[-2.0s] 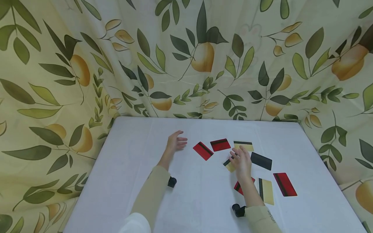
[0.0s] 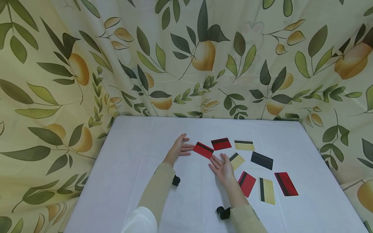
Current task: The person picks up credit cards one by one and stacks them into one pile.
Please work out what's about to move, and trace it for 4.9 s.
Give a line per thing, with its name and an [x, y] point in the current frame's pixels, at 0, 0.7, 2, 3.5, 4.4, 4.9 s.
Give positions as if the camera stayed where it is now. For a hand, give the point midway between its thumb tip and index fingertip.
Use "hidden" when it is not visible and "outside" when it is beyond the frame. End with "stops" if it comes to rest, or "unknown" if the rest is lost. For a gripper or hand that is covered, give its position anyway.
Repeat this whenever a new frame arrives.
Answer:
red credit card: [203, 150] [203, 150] [203, 153] [198, 157] [196, 165] [196, 165]
left hand: [195, 137] [196, 138] [199, 145] [196, 156] [194, 164] [194, 164]
right hand: [229, 154] [228, 154] [226, 153] [215, 158] [213, 166] [212, 165]

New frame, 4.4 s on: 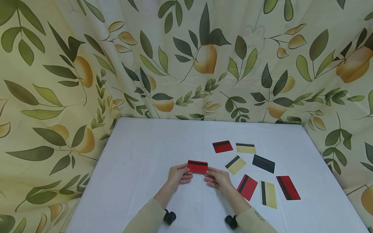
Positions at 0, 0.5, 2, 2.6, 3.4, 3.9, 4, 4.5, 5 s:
left hand: [195, 166] [195, 166] [195, 165] [196, 161] [208, 143] [212, 142] [212, 142] stops
right hand: [214, 168] [214, 168] [214, 167] [220, 163] [246, 139] [247, 136] [247, 136] [246, 137] [245, 138]

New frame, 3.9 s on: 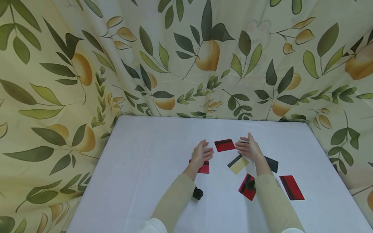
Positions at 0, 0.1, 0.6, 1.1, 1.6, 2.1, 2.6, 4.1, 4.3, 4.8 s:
red credit card: [225, 145] [225, 145] [224, 145] [224, 146] [224, 147] [224, 148] [221, 149] [215, 152] [213, 154] [206, 160]
left hand: [214, 141] [214, 141] [217, 141] [217, 143] [216, 143] [216, 143] [217, 143] [212, 151] [210, 153] [203, 160]
right hand: [251, 135] [250, 135] [249, 136] [248, 137] [248, 137] [248, 140] [244, 144] [232, 152] [230, 154] [222, 160]

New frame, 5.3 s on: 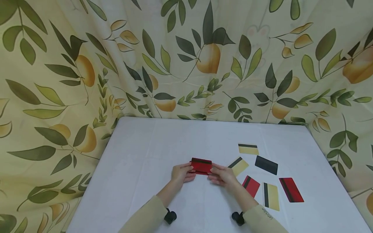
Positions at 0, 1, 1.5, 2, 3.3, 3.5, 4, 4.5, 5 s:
left hand: [199, 165] [197, 167] [197, 167] [197, 167] [198, 167] [197, 167] [197, 167] [196, 165] [207, 165]
right hand: [218, 166] [216, 168] [216, 168] [216, 168] [216, 169] [215, 168] [215, 169] [220, 166] [238, 164]

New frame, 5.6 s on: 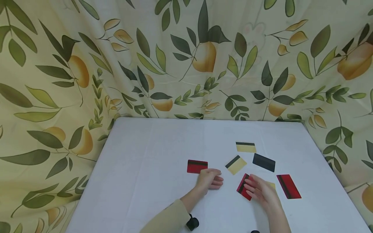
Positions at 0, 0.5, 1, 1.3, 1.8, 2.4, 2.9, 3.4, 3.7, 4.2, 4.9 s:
red credit card: [247, 186] [247, 186] [247, 186] [247, 186] [247, 186] [246, 187] [245, 188] [245, 185] [242, 178] [237, 172] [226, 167]
left hand: [227, 172] [238, 177] [243, 176] [244, 176] [244, 176] [244, 176] [242, 177] [241, 180] [238, 177] [235, 174] [224, 168]
right hand: [259, 174] [273, 187] [272, 187] [271, 188] [271, 188] [271, 188] [260, 188] [260, 185] [259, 180] [251, 174] [245, 166]

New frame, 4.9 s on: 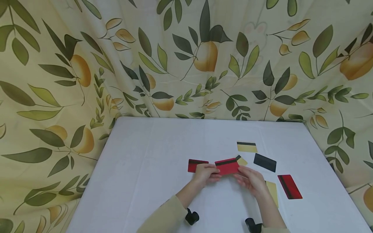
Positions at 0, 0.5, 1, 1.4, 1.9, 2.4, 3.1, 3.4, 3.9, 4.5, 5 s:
red credit card: [227, 167] [217, 167] [210, 168] [205, 168] [201, 168] stops
left hand: [225, 168] [215, 167] [207, 167] [202, 164] [198, 164] stops
right hand: [246, 165] [235, 166] [226, 168] [222, 168] [217, 167] [215, 167] stops

